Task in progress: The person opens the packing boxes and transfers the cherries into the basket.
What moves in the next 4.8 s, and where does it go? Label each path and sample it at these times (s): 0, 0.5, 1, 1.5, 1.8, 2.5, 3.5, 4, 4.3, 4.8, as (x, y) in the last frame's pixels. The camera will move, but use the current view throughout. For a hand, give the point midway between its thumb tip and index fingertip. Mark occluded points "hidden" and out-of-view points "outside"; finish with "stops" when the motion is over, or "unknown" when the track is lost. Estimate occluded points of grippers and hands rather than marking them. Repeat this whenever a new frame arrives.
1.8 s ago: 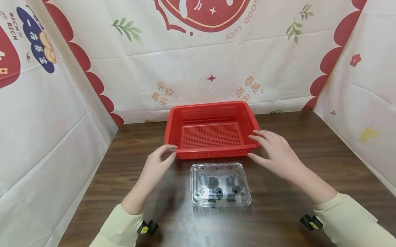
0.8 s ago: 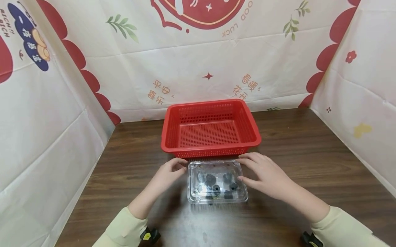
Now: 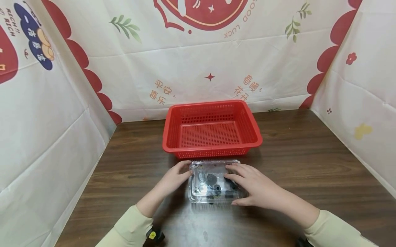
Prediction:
clear plastic clamshell box: (218, 182) (218, 182) (218, 183) (220, 186) (223, 187) (228, 187) (236, 183) (237, 181) (238, 179) (240, 179)
left hand: (199, 166) (201, 165) (202, 166) (203, 169) (205, 172) (210, 177) (220, 189) (223, 189) (225, 189) (228, 190)
right hand: (234, 189) (236, 189) (241, 189) (244, 192) (247, 188) (254, 183) (253, 173) (249, 172) (242, 180) (233, 196)

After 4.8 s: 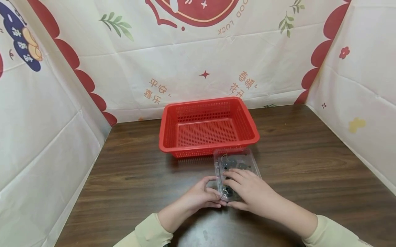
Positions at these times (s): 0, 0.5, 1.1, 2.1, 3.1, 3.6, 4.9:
right hand: (232, 193) (233, 195) (232, 195) (231, 193) (232, 199) (233, 200) (241, 195)

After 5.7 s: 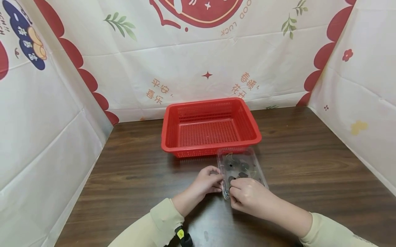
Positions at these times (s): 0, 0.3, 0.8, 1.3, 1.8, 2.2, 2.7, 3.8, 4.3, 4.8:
clear plastic clamshell box: (242, 174) (242, 173) (242, 175) (242, 177) (241, 179) (240, 178) (244, 179) (253, 175) stops
left hand: (230, 175) (229, 171) (225, 168) (227, 169) (226, 170) (225, 170) (226, 170) (224, 170) (222, 170) (220, 169)
right hand: (243, 196) (243, 196) (243, 198) (245, 193) (251, 191) (257, 193) (278, 193) (319, 179) (319, 185) (313, 191)

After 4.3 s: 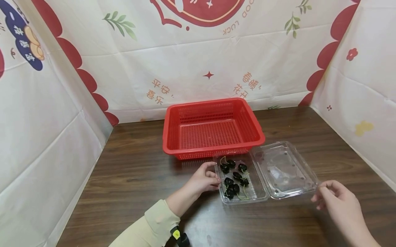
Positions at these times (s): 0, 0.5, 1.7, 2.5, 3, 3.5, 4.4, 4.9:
left hand: (225, 172) (223, 172) (211, 163) (196, 139) (185, 126) (177, 120) (175, 123) (180, 122)
right hand: (325, 188) (318, 193) (278, 171) (254, 173) (255, 174) (255, 173) (254, 174) (250, 173)

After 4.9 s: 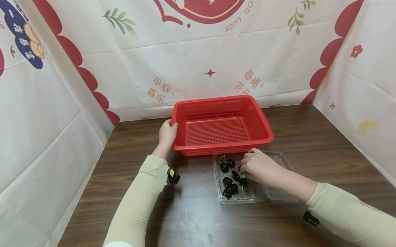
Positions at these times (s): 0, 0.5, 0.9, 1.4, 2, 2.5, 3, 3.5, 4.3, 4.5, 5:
red plastic basket: (220, 126) (225, 126) (227, 122) (228, 124) (230, 126) stops
pair of dark cherries: (238, 172) (240, 172) (239, 167) (238, 160) (249, 138) (251, 125) (251, 122) (250, 116) stops
left hand: (181, 121) (185, 121) (186, 122) (187, 121) (190, 120) stops
right hand: (252, 172) (251, 167) (248, 163) (248, 154) (259, 132) (261, 116) (261, 112) (260, 108) stops

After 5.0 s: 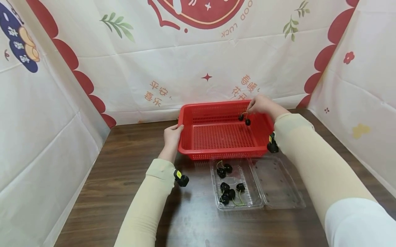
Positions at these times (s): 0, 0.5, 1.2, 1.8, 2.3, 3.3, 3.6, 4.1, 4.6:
pair of dark cherries: (244, 119) (246, 124) (244, 128) stops
right hand: (254, 112) (254, 116) (251, 113) (247, 121) (235, 142) (228, 190) (229, 193) (230, 193) (233, 189)

